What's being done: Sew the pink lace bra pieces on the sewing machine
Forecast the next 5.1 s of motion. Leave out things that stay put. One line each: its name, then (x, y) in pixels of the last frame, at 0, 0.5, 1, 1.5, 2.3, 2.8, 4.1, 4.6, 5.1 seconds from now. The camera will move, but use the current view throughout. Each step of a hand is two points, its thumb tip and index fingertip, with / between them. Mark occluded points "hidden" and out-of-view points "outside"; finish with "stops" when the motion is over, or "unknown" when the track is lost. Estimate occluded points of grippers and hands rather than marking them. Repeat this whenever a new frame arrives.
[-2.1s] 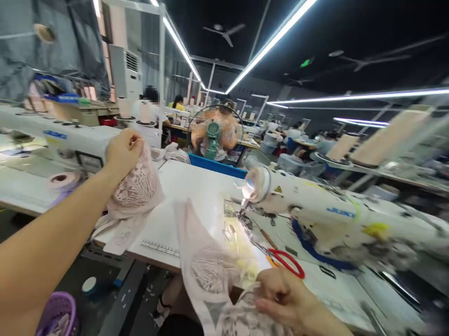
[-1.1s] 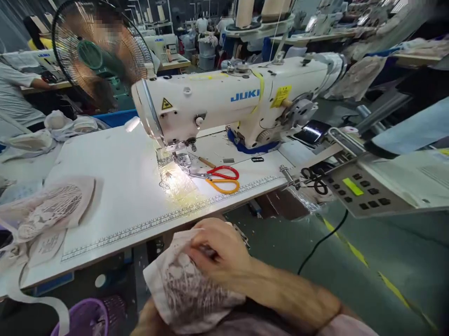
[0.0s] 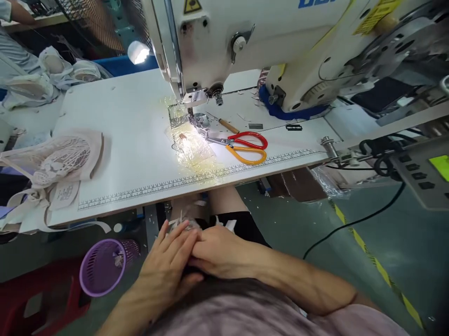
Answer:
pink lace bra: (184, 227) (182, 271) (192, 252) (213, 247) (220, 247) (223, 245) (204, 244) (205, 250) (213, 246)
red and orange scissors: (239, 146) (239, 146) (239, 146) (239, 146) (239, 146) (239, 146) (246, 238) (239, 244) (236, 223)
left hand: (192, 269)/(194, 235) (175, 258)/(162, 273) (183, 236)/(185, 231) (221, 233)/(221, 243) (221, 232)/(218, 244) (223, 228)/(215, 239) (206, 220)/(206, 222) (218, 227)/(209, 238) (220, 233)/(217, 220)
right hand: (189, 261)/(189, 257) (230, 251)/(225, 253) (229, 235)/(224, 238) (230, 238)/(222, 235) (231, 233)/(227, 233) (229, 228)/(227, 227) (251, 268)/(256, 240) (235, 273)/(249, 251) (224, 245)/(241, 233)

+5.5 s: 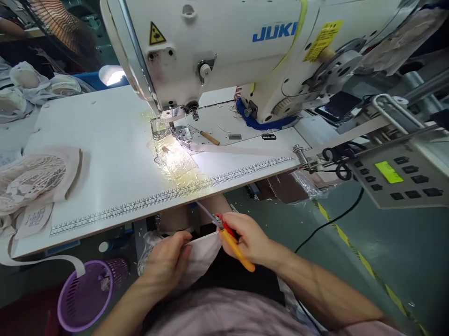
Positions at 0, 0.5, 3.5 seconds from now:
pink lace bra: (195, 257) (193, 252) (194, 246)
red and orange scissors: (226, 233) (229, 225) (212, 233)
left hand: (187, 246)/(190, 242) (182, 249)/(186, 255) (195, 249)/(198, 261)
right hand: (222, 239)/(236, 239) (223, 228)/(236, 234) (194, 256)/(203, 235)

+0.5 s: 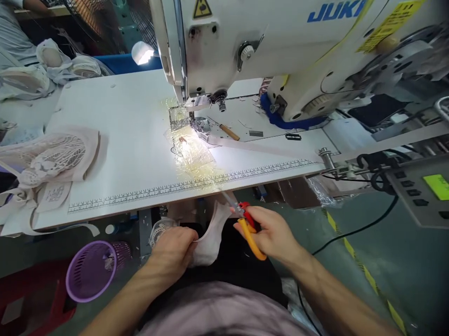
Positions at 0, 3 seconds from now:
red and orange scissors: (244, 222) (230, 229)
left hand: (192, 240)/(194, 246) (209, 242)/(210, 254)
right hand: (237, 225)/(251, 232) (208, 249)/(217, 229)

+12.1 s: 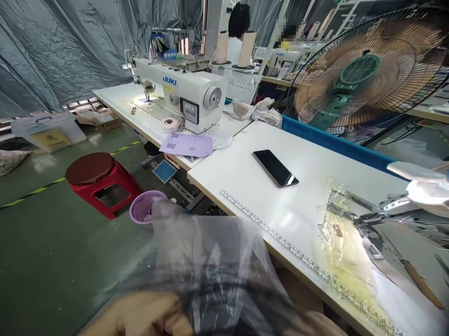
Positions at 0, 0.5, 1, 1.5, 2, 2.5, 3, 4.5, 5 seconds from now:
clear plastic bag: (210, 261) (183, 232) (170, 217) stops
purple QR code card: (187, 145) (187, 145) (187, 145) (183, 142) (254, 188) (252, 192) (258, 194) (258, 187) (256, 187)
black smartphone: (275, 168) (275, 168) (275, 168) (269, 170) (313, 239) (314, 235) (321, 238) (311, 234) (314, 237)

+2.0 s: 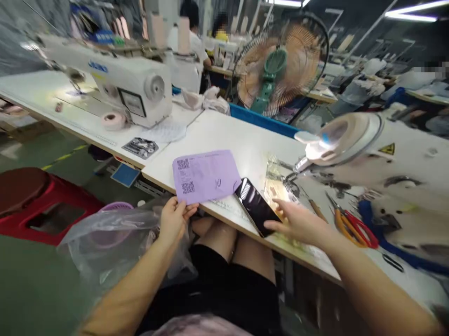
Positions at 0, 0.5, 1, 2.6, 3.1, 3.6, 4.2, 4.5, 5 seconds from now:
black smartphone: (257, 206) (256, 203) (260, 204) (254, 203) (255, 205) (255, 205) (271, 207) (289, 237) (289, 240)
left hand: (186, 197)/(181, 200) (197, 204)/(191, 201) (195, 201)/(190, 202) (196, 199)/(187, 194) (190, 195)/(189, 195) unknown
right hand: (263, 222)/(268, 208) (273, 222)/(289, 218) (271, 226)/(287, 218) (268, 218)/(288, 217) (258, 199)/(250, 187) (249, 217)/(254, 188) (272, 227)/(276, 201) (286, 260)/(298, 209) (282, 265)/(296, 230)

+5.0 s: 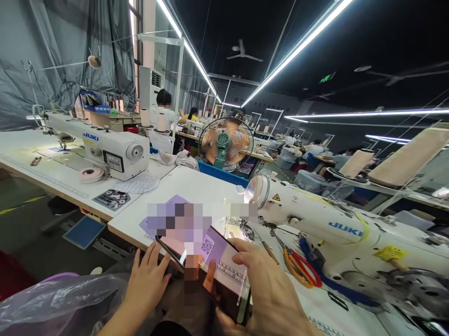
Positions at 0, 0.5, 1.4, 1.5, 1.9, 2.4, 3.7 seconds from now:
black smartphone: (223, 273) (225, 273) (195, 248) (195, 249) (197, 248) (197, 248) (203, 252)
left hand: (159, 272)/(171, 254) (157, 270)/(168, 254) (159, 266)/(171, 250) (159, 265)/(171, 250) (160, 265)/(171, 250) (159, 266)/(172, 250) (149, 248)/(154, 247)
right hand: (225, 304)/(226, 262) (223, 297)/(229, 265) (197, 270)/(204, 255) (193, 270)/(204, 254) (195, 254)/(198, 231) (207, 260)/(207, 242) (202, 271)/(216, 244)

